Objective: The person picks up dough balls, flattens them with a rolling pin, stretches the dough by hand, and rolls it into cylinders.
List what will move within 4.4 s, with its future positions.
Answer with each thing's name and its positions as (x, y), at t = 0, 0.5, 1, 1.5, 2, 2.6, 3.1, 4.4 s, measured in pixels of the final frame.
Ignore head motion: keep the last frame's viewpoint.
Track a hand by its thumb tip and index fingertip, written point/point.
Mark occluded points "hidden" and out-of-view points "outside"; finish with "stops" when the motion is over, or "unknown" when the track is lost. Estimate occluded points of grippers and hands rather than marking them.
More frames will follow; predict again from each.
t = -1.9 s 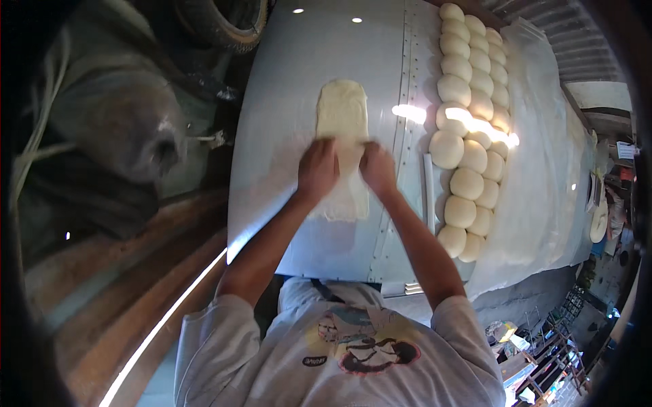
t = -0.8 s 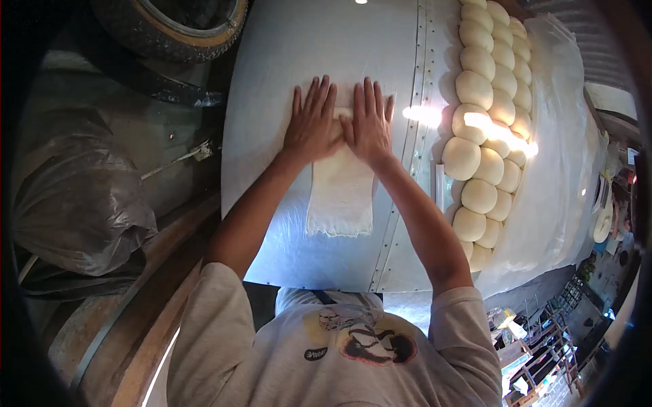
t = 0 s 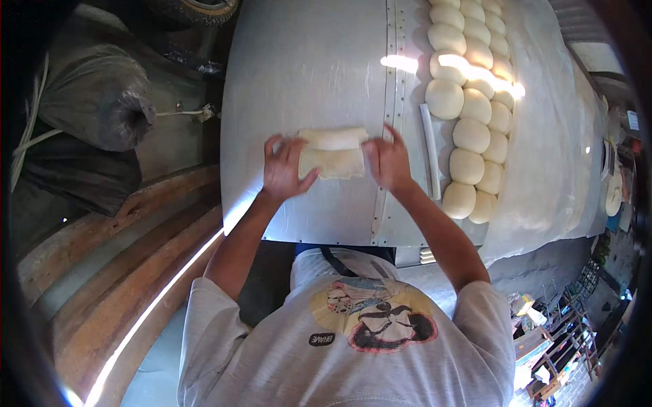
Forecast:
pale dough piece: (332, 150) (328, 166) (327, 152) (329, 186) (327, 174) (329, 129) (312, 156) (450, 251)
white rolling pin: (431, 151) (431, 151) (431, 151) (431, 151) (431, 151) (431, 151) (431, 151) (386, 130)
left hand: (318, 170)/(304, 134) (313, 194)/(301, 165) (300, 171)/(312, 149) (347, 201)/(334, 165) (337, 183)/(320, 147) (300, 98)/(274, 74) (252, 183)/(247, 165) (382, 137)/(367, 116)
right hand: (359, 150)/(364, 136) (356, 193)/(361, 170) (358, 166)/(348, 145) (321, 195)/(325, 163) (328, 169)/(338, 141) (354, 95)/(377, 75) (343, 177)/(353, 144) (402, 259)/(401, 259)

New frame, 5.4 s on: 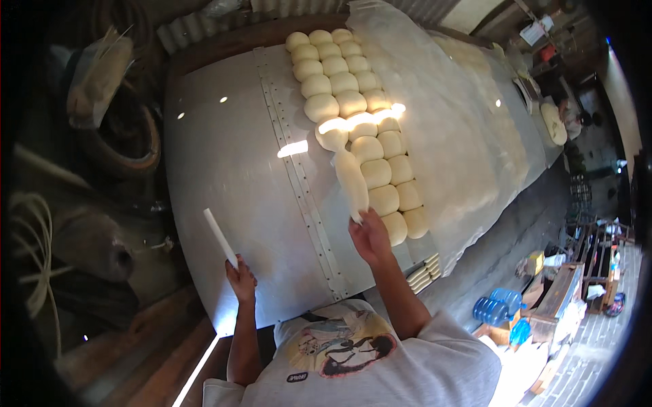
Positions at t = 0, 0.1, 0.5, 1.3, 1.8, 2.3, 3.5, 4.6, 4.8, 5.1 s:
pale dough piece: (351, 183) (371, 208) (307, 273) (271, 223) (268, 209) (269, 211) (273, 224) (261, 210) (269, 207) (263, 210)
white rolling pin: (223, 242) (224, 257) (223, 286) (269, 200) (258, 170) (285, 244) (358, 187) stops
left hand: (240, 256)/(241, 258) (242, 268)/(243, 271) (247, 293)/(240, 293) (244, 182)/(228, 166) (242, 164)/(231, 162) (281, 260)/(257, 240) (250, 179)/(239, 160) (277, 277)/(270, 264) (290, 272)/(279, 256) (300, 274)/(288, 257)
right hand: (361, 211)/(359, 204) (377, 234)/(374, 227) (343, 254)/(327, 258) (277, 168)/(280, 147) (267, 144)/(273, 127) (289, 230)/(296, 202) (265, 173)/(265, 162) (319, 262)/(305, 250) (324, 263)/(312, 250) (300, 263)/(291, 252)

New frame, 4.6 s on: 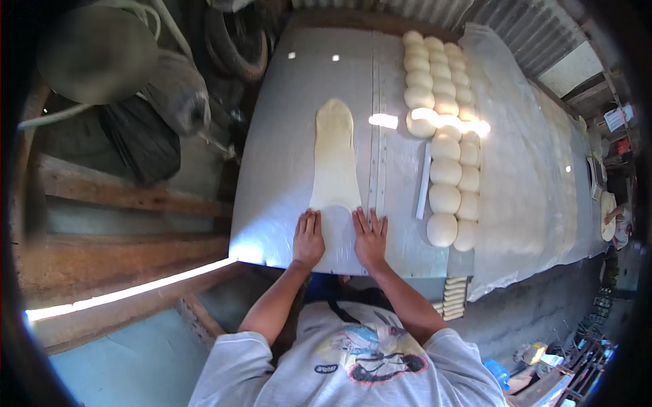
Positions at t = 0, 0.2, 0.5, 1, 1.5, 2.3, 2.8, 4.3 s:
pale dough piece: (335, 158) (344, 157) (342, 158) (345, 179) (345, 193) (343, 203) (340, 206) (337, 246)
left hand: (318, 228)/(318, 212) (332, 229)/(329, 210) (340, 236)/(338, 214) (334, 114)/(335, 108) (326, 121)/(330, 117) (330, 173)/(324, 145) (325, 203)/(321, 174) (340, 235)/(329, 203)
right hand: (363, 233)/(357, 215) (368, 236)/(363, 218) (347, 224)/(343, 209) (359, 113)/(354, 107) (347, 117)/(344, 114) (358, 147)/(358, 146) (359, 202)/(359, 184) (322, 229)/(324, 202)

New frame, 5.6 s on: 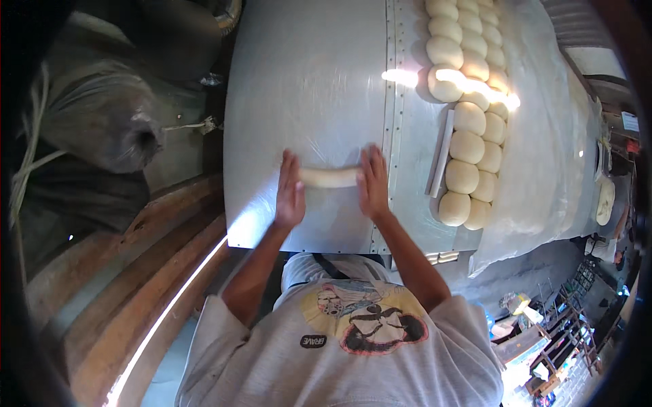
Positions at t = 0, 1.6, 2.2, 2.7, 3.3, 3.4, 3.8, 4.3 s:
pale dough piece: (330, 178) (446, 250) hidden hidden hidden hidden hidden hidden
pale dough piece: (445, 82) (445, 82) (448, 83) (437, 213) (336, 176) (340, 172) (335, 139) (335, 125)
white rolling pin: (442, 154) (404, 126) (325, 129) (259, 165) (339, 194) (340, 172) (338, 112) (335, 64)
left hand: (300, 178)/(294, 153) (378, 141)/(374, 127) (322, 155)/(314, 160) (279, 184)/(276, 183) (305, 193)/(304, 179) (315, 171)/(309, 151) (317, 103)/(309, 80) (319, 69)/(305, 70)
right hand: (355, 168)/(364, 144) (407, 265)/(406, 264) (432, 92)/(429, 94) (451, 216)/(442, 195) (370, 200)/(381, 176) (365, 174)/(374, 152) (364, 103)/(376, 85) (361, 57)/(375, 42)

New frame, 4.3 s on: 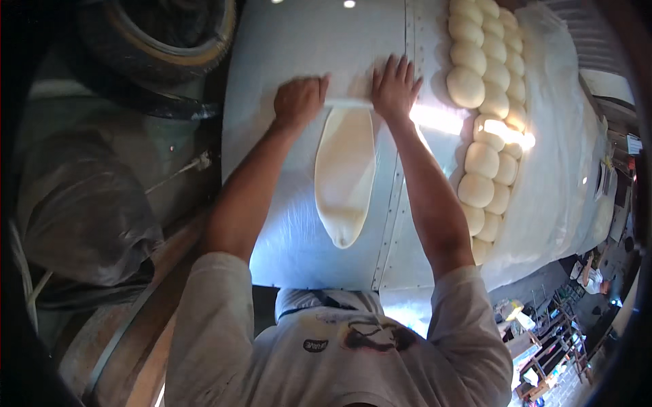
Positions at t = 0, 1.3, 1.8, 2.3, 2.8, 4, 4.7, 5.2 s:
pale dough piece: (345, 173) (346, 193) (342, 203) (394, 283) (347, 163) (345, 172) (344, 189) (344, 205)
white rolling pin: (347, 103) (440, 191) (440, 199) stops
left hand: (327, 104)/(311, 103) (304, 224)/(300, 210) (337, 130)/(341, 116) (356, 223)/(367, 204) (320, 240)/(321, 223) (331, 117)/(339, 111) (343, 164)/(333, 126) (341, 212)/(327, 171)
right hand: (375, 90)/(391, 72) (427, 225)/(441, 208) (362, 144)/(361, 136) (467, 208)/(455, 200) (371, 236)/(365, 220) (364, 118)/(356, 110) (344, 158)/(360, 124) (356, 201)/(364, 177)

